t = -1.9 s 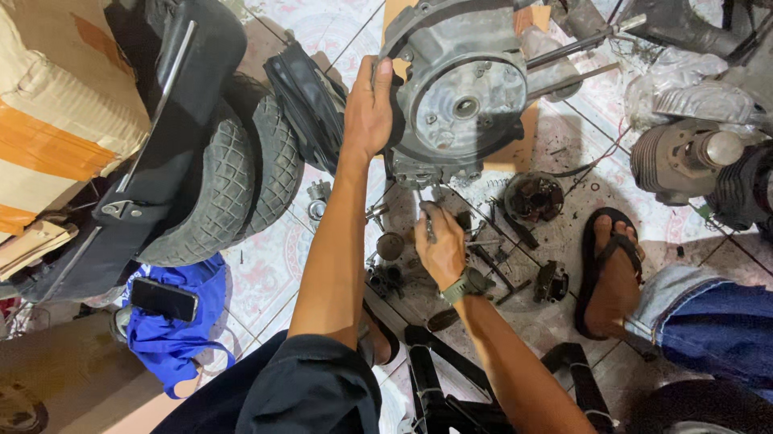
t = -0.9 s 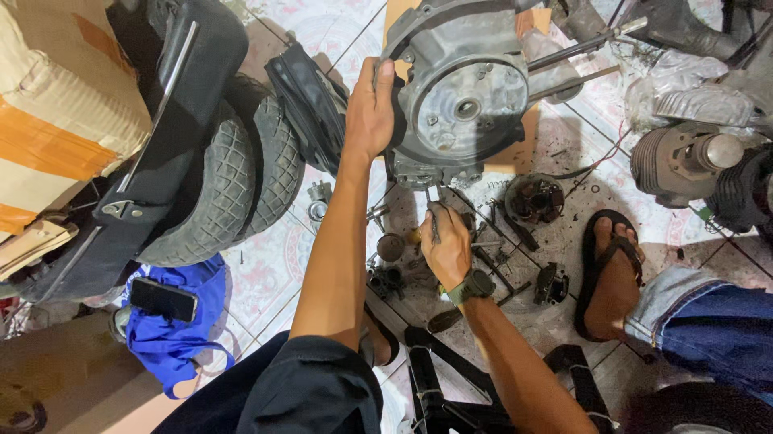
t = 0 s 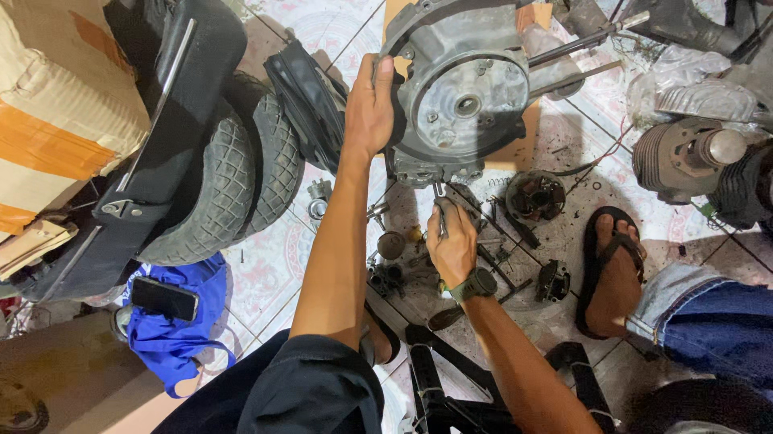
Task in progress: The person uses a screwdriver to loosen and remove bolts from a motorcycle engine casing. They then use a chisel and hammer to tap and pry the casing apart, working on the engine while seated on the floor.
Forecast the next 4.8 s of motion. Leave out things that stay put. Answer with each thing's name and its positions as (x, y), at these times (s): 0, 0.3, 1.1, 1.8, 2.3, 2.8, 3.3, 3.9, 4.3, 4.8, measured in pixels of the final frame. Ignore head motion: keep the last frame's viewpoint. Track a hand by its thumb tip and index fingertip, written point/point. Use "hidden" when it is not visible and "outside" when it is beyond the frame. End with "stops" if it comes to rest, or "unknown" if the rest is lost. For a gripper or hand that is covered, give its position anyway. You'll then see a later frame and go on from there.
slim metal hand tool: (441, 215) (442, 215) (434, 216) (443, 209) (445, 210) (436, 211) (444, 208) (424, 215) (435, 214) (438, 212)
right hand: (436, 211)/(438, 200) (438, 211)/(441, 202) (425, 209)/(426, 205) (442, 203)/(440, 199) (445, 203)/(434, 202) (432, 205)/(427, 201) (440, 203)/(438, 201) (419, 209)/(422, 204) (432, 210)/(433, 205) (436, 209)/(432, 203)

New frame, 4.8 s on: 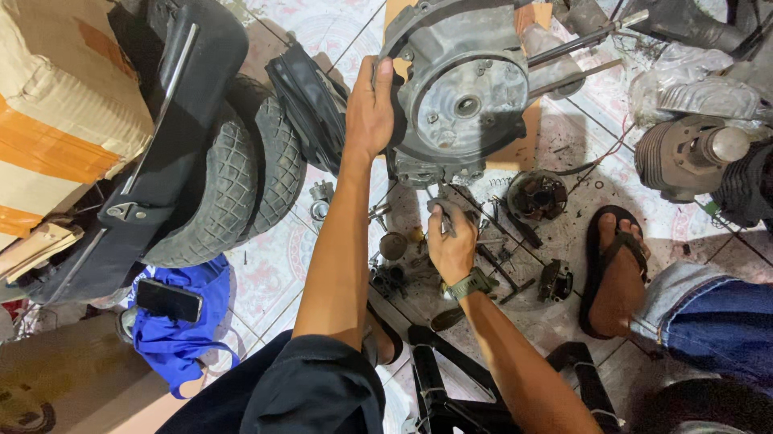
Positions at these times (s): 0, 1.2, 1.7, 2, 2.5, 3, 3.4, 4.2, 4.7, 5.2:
slim metal hand tool: (440, 213) (443, 213) (445, 211) (449, 208) (456, 208) (455, 207) (455, 208) (452, 211) (459, 211) (452, 211)
right hand: (437, 210)/(434, 204) (441, 213)/(441, 209) (442, 207)/(441, 199) (448, 204)/(443, 204) (456, 200)/(440, 206) (460, 199)/(446, 199) (456, 200)/(435, 205) (451, 208)/(446, 207) (460, 208)/(452, 203) (451, 207)/(446, 208)

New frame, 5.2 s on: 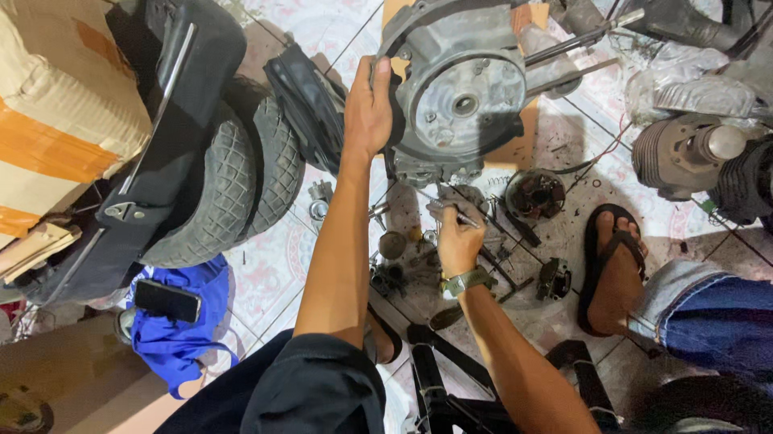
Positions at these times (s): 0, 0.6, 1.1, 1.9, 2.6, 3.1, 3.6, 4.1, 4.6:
right hand: (450, 206)/(445, 207) (445, 204)/(443, 201) (450, 205)/(447, 204) (443, 204)/(439, 201) (447, 206)/(442, 204) (433, 209)/(432, 206) (440, 206)/(435, 204) (428, 195)/(428, 188) (442, 189)/(443, 188)

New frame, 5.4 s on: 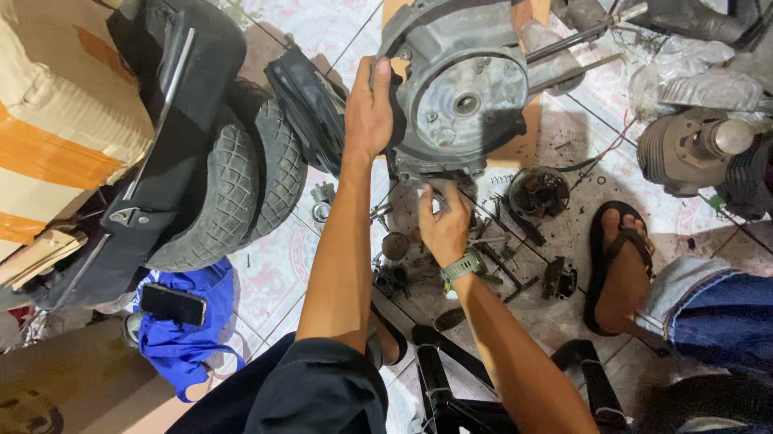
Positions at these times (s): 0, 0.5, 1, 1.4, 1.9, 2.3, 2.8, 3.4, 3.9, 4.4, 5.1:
slim metal hand tool: (435, 201) (420, 201) (413, 200) (419, 197) (409, 196) (408, 196) (421, 196) (432, 190) (437, 187) (446, 186) (447, 200)
right hand: (426, 188)/(426, 182) (413, 195)/(418, 190) (410, 196)/(412, 187) (415, 189)/(417, 182) (405, 192)/(404, 185) (405, 197)/(408, 188) (417, 195)/(418, 188) (430, 188)/(428, 183) (430, 184)/(428, 182) (444, 186)/(441, 183) (437, 191)/(436, 186)

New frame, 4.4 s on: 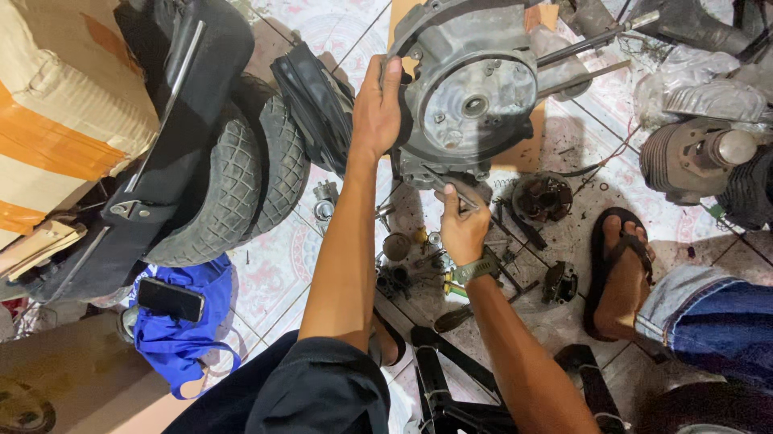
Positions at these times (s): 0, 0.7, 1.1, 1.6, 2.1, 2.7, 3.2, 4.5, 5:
slim metal hand tool: (451, 188) (452, 201) (446, 199) (480, 199) (456, 203) (483, 199) (480, 187) (434, 196) (439, 198)
right hand: (449, 188)/(445, 184) (442, 193)/(441, 188) (439, 193)/(438, 186) (478, 194)/(474, 192) (449, 196)/(449, 188) (483, 192)/(480, 193) (479, 185)/(473, 183) (430, 193)/(428, 185) (429, 190)/(428, 186)

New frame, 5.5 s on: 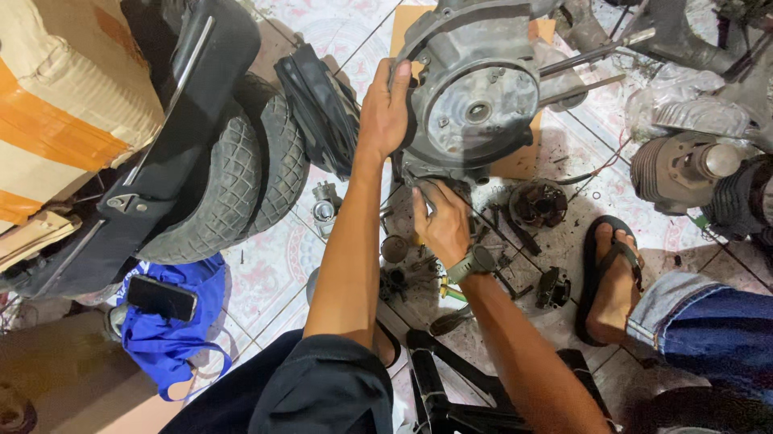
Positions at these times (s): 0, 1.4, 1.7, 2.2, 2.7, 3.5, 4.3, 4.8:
slim metal hand tool: (423, 199) (437, 197) (425, 201) (421, 199) (431, 195) (439, 185) (466, 188) (461, 192)
left hand: (402, 66)/(408, 82) (385, 138)/(386, 129) (366, 139)/(373, 131) (363, 158)/(364, 154) (363, 159)/(369, 158) (405, 171)/(403, 171) (375, 185)/(373, 188) (363, 173)/(363, 173)
right hand: (416, 190)/(415, 184) (433, 196)/(432, 190) (418, 195)/(419, 188) (414, 194)/(415, 186) (423, 194)/(428, 190) (449, 181)/(443, 180) (474, 193)/(470, 189) (458, 193)/(460, 188)

